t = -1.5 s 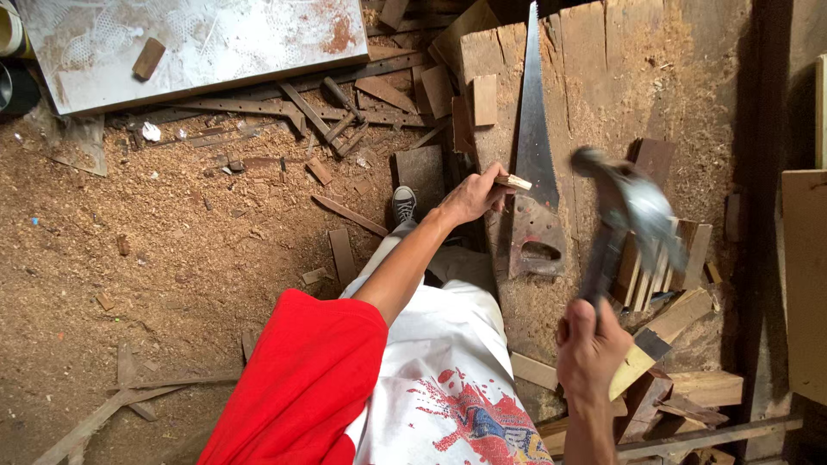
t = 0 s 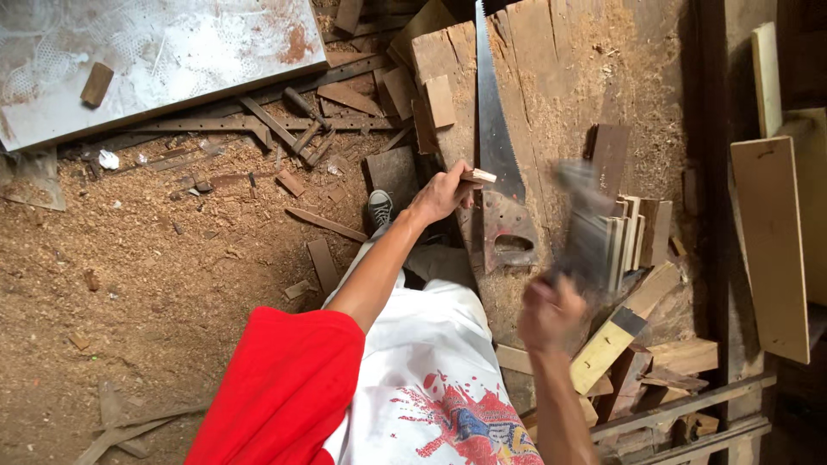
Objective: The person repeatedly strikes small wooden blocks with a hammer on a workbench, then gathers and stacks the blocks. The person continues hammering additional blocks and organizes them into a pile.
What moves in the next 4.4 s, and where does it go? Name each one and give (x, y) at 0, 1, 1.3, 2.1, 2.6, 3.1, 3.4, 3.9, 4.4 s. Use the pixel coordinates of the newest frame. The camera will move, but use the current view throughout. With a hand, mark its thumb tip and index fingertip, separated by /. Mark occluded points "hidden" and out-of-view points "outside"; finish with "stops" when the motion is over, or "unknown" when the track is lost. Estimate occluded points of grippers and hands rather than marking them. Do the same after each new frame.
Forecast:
claw hammer: (579, 232) (519, 206) (541, 205) (499, 230) (516, 219) (554, 237) (578, 252) (530, 234) (500, 227)
small wooden block: (479, 177) (469, 176) (405, 129) hidden hidden hidden (559, 224) stops
small wooden block: (439, 101) (439, 101) (439, 101) (469, 99) (494, 129) (574, 220) (580, 202) (522, 193) (469, 205)
left hand: (474, 184)/(469, 177) (463, 188)/(459, 175) (418, 143)/(414, 138) (449, 121)/(439, 105) (458, 156)/(440, 117) (534, 234)/(528, 228) (507, 209)/(508, 198) (470, 189)/(475, 174) (449, 192)/(450, 176)
right hand: (535, 279)/(528, 281) (519, 259)/(520, 282) (534, 266)/(527, 292) (504, 280)/(508, 309) (513, 269)/(511, 298) (537, 280)/(526, 304) (556, 292)/(538, 313) (519, 290)/(520, 296) (496, 281)/(497, 286)

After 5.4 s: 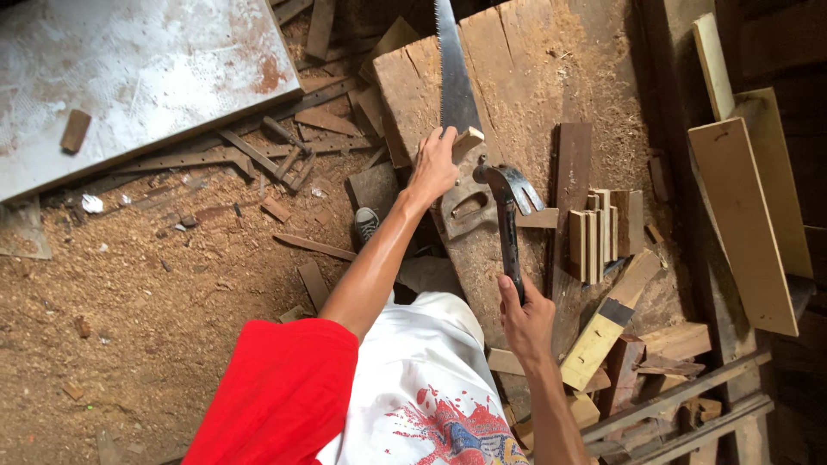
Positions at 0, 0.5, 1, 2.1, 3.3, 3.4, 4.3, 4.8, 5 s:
claw hammer: (507, 222) (511, 218) (512, 224) (481, 226) (489, 222) (518, 221) (474, 229) (477, 227) (493, 206)
small wooden block: (467, 142) (458, 159) (450, 177) (447, 183) (452, 185) (445, 186) (448, 183) (449, 181) (452, 172)
left hand: (447, 159)/(453, 142) (467, 175)/(474, 171) (440, 179)/(444, 166) (436, 188)/(440, 176) (439, 188)/(441, 177) (444, 191)/(445, 179) (440, 184)/(442, 172) stops
right hand: (502, 278)/(497, 293) (507, 275)/(501, 291) (497, 273)/(499, 277) (479, 276)/(480, 285) (487, 279)/(492, 298) (496, 281)/(494, 293) (476, 277)/(475, 290) (472, 273)/(477, 287) (491, 275)/(492, 289)

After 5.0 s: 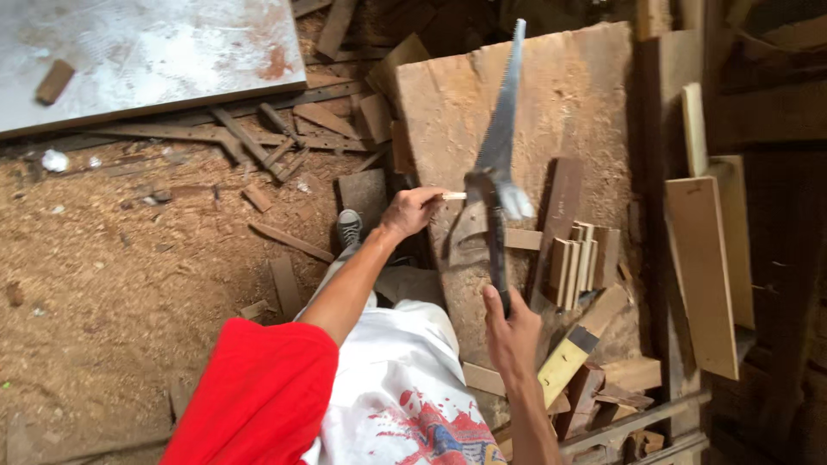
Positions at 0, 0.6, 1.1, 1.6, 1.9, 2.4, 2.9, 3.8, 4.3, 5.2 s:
claw hammer: (498, 230) (494, 233) (480, 249) (669, 412) (475, 242) (644, 422) (561, 245) (659, 403) (452, 238) (511, 261)
small wooden block: (454, 196) (456, 203) (452, 201) (450, 201) (450, 202) (452, 203) (453, 201) (451, 205) (453, 205) (438, 245)
left hand: (442, 202)/(445, 191) (440, 204)/(446, 193) (440, 205)/(445, 192) (440, 204)/(444, 193) (439, 204)/(444, 193) (442, 203)/(446, 193) (442, 204)/(446, 194) (439, 206)/(444, 195) (437, 209)/(432, 205) (441, 221)/(449, 217)
right hand: (490, 291)/(487, 306) (473, 296)/(476, 304) (460, 298)/(460, 307) (528, 301)/(533, 328) (462, 300)/(467, 309) (526, 297)/(521, 310) (497, 295)/(499, 309) (516, 305)/(520, 322) (461, 294)/(462, 290) (475, 308)/(478, 314)

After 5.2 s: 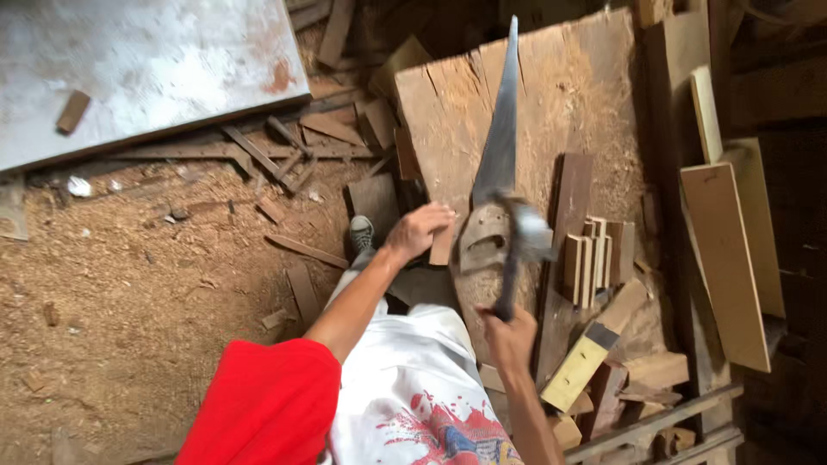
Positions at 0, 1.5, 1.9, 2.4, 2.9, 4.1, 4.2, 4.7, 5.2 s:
claw hammer: (517, 252) (589, 244) (489, 235) (526, 251) (592, 308) (502, 267) (506, 271) (534, 249) (565, 245)
small wooden block: (442, 242) (460, 195) (456, 198) (458, 199) (454, 199) (433, 189) (434, 185) (496, 187) (517, 187)
left hand: (443, 218)/(451, 212) (448, 200)/(451, 192) (446, 204)/(449, 193) (446, 205)/(447, 194) (442, 205)/(442, 195) (440, 204)/(430, 177) (442, 206)/(431, 163) (495, 204)/(505, 172) (523, 200)/(522, 177)
right hand: (483, 303)/(487, 309) (518, 277)/(524, 303) (481, 286)/(484, 290) (490, 279)/(489, 288) (503, 285)/(505, 304) (476, 323)/(480, 334) (475, 324)/(479, 334) (473, 269)/(476, 277) (489, 258)/(501, 254)

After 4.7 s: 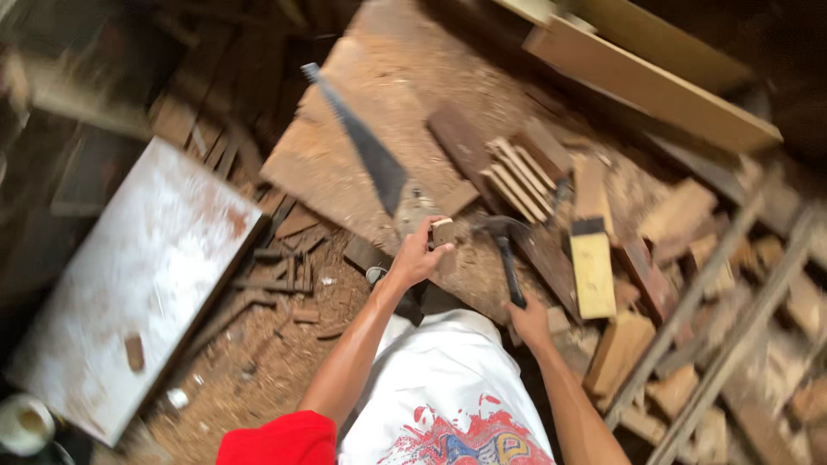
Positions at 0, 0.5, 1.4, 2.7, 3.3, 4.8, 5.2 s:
claw hammer: (507, 258) (497, 241) (520, 248) stops
small wooden block: (442, 232) (466, 220) (462, 187) hidden hidden hidden hidden
stack of light wooden blocks: (519, 178) (519, 178) (525, 163) (515, 143) (554, 161) (486, 165) (493, 163)
left hand: (449, 244)/(442, 217) (477, 226)/(466, 210) (464, 193)/(468, 167) (487, 173)/(485, 163) (511, 211)/(529, 168) (473, 177)/(461, 159) (489, 180)/(469, 144)
right hand: (503, 302)/(511, 308) (498, 286)/(510, 276) (497, 218)/(530, 185) (503, 195)/(507, 184) (510, 214)/(516, 195) (489, 209)/(498, 194) (478, 228)/(488, 206)

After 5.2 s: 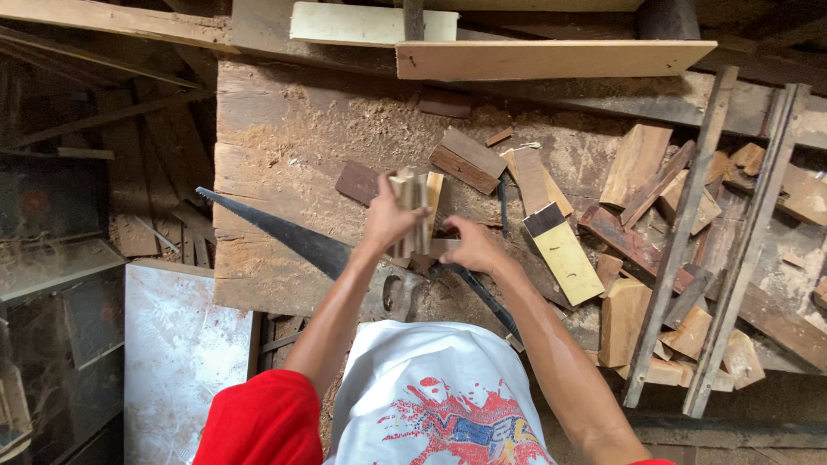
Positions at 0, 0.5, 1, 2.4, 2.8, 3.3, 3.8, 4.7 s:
stack of light wooden blocks: (413, 213) (445, 210) (441, 220) (437, 216) (443, 175) (425, 170) (416, 173) (423, 175)
grey-brown wooden block: (473, 155) (473, 155) (473, 155) (473, 155) (473, 155) (473, 155) (473, 155) (505, 177)
left hand: (427, 207)/(391, 173) (461, 217)/(436, 162) (446, 229)/(424, 173) (445, 210)/(435, 179) (407, 157)/(431, 146) (392, 163)/(396, 172) (402, 184)/(394, 176) (414, 204)/(423, 228)
right hand: (441, 257)/(443, 223) (464, 212)/(458, 204) (462, 210)/(463, 196) (430, 254)/(461, 187) (435, 214)/(458, 140) (451, 191)/(432, 142) (416, 198)/(418, 143) (498, 198)/(503, 196)

